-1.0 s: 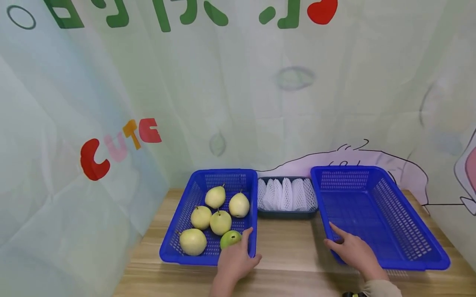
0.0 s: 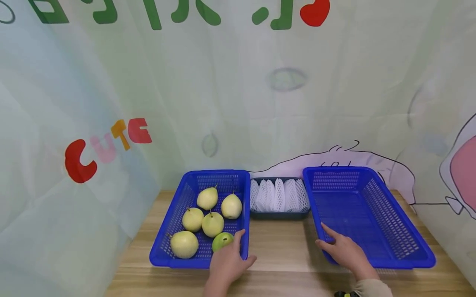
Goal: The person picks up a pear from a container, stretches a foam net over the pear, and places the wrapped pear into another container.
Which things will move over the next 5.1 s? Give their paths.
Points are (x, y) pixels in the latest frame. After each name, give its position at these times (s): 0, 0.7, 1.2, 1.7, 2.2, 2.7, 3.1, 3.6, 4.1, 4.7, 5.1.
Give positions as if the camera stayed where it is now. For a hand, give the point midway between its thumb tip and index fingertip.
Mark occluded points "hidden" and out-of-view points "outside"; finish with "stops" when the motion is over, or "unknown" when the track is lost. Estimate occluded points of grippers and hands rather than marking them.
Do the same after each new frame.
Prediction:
yellow pear: (213, 224) (213, 224) (213, 224) (215, 223) (216, 221) (217, 222) (216, 216) (215, 199) (223, 206) (240, 206) (256, 206)
left hand: (242, 241) (206, 197) (213, 213) (212, 217) (216, 214) (215, 218) (213, 210) (210, 194) (215, 199) (231, 199) (247, 199)

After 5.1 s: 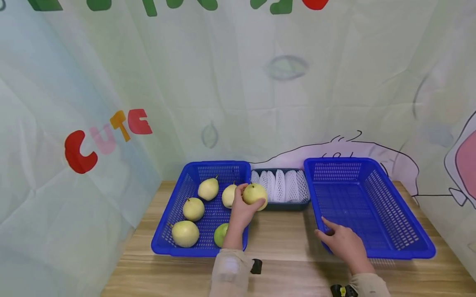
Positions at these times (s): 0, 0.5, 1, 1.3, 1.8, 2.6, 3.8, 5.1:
yellow pear: (255, 197) (269, 202) (276, 213) (278, 218) (280, 222) stops
left hand: (247, 191) (260, 197) (268, 208) (270, 213) (272, 217) (274, 217) (243, 208) (244, 210)
right hand: (306, 224) (306, 223) (306, 223) (307, 223) (307, 223) (307, 223) (306, 212) (276, 184)

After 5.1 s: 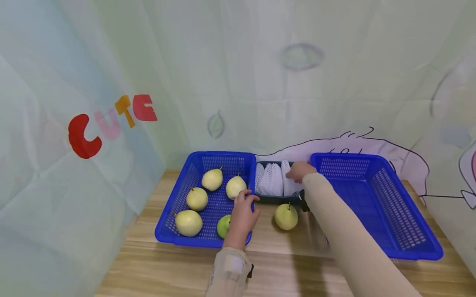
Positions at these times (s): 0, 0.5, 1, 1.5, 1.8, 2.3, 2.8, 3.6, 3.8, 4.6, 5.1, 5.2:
white foam net: (287, 177) (291, 173) (290, 172) (287, 169) (276, 176) (269, 179) (276, 180) (277, 185) stops
left hand: (248, 203) (248, 202) (249, 202) (250, 198) (262, 185) (257, 184) (260, 182) (256, 182) (258, 180) (254, 178) stops
right hand: (281, 178) (285, 166) (286, 166) (284, 165) (275, 173) (264, 180) (273, 180) (282, 176) (282, 176) (284, 177) stops

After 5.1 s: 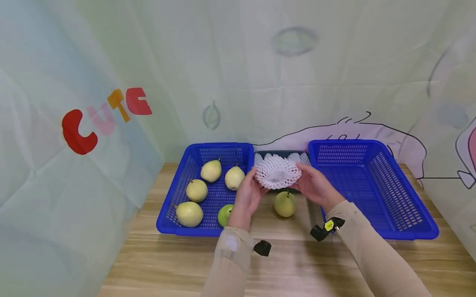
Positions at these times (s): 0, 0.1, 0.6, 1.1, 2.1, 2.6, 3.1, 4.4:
white foam net: (277, 173) (277, 173) (282, 172) (285, 175) (285, 179) (286, 186) (286, 194) (286, 204)
left hand: (250, 167) (252, 169) (261, 184) (261, 183) (265, 179) (264, 184) (263, 187) (263, 195)
right hand: (283, 165) (283, 166) (286, 181) (290, 183) (289, 171) (291, 178) (292, 185) (290, 193)

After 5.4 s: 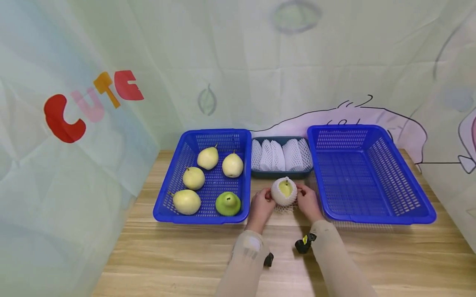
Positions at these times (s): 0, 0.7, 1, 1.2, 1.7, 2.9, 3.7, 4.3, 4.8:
yellow pear: (284, 191) (283, 188) (282, 188) (282, 186) (284, 181) (292, 170) (292, 167) (347, 129) (341, 134)
white foam net: (284, 194) (283, 191) (282, 188) (282, 185) (284, 178) (294, 167) (292, 165) (349, 126) (342, 132)
left hand: (263, 194) (270, 190) (269, 187) (270, 185) (270, 182) (264, 171) (264, 170) (245, 180) (242, 183)
right hand: (288, 188) (280, 187) (280, 182) (280, 180) (276, 178) (284, 169) (285, 167) (335, 128) (331, 134)

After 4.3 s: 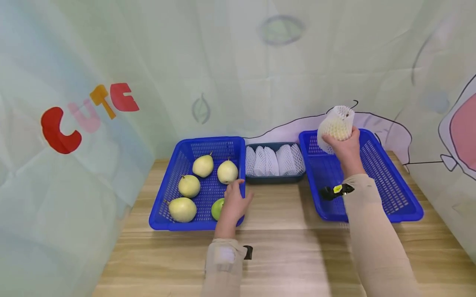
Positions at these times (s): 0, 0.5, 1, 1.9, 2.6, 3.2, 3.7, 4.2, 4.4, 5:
yellow pear: (335, 132) (330, 137) (324, 151) (319, 154) stops
white foam net: (335, 129) (330, 135) (323, 149) (319, 152) stops
left hand: (239, 185) (237, 188) (237, 189) (237, 189) (237, 188) (237, 188) (238, 187) (175, 151) (182, 166) (184, 178)
right hand: (324, 131) (321, 138) (317, 151) (312, 155) (323, 138) (299, 161) (300, 169) stops

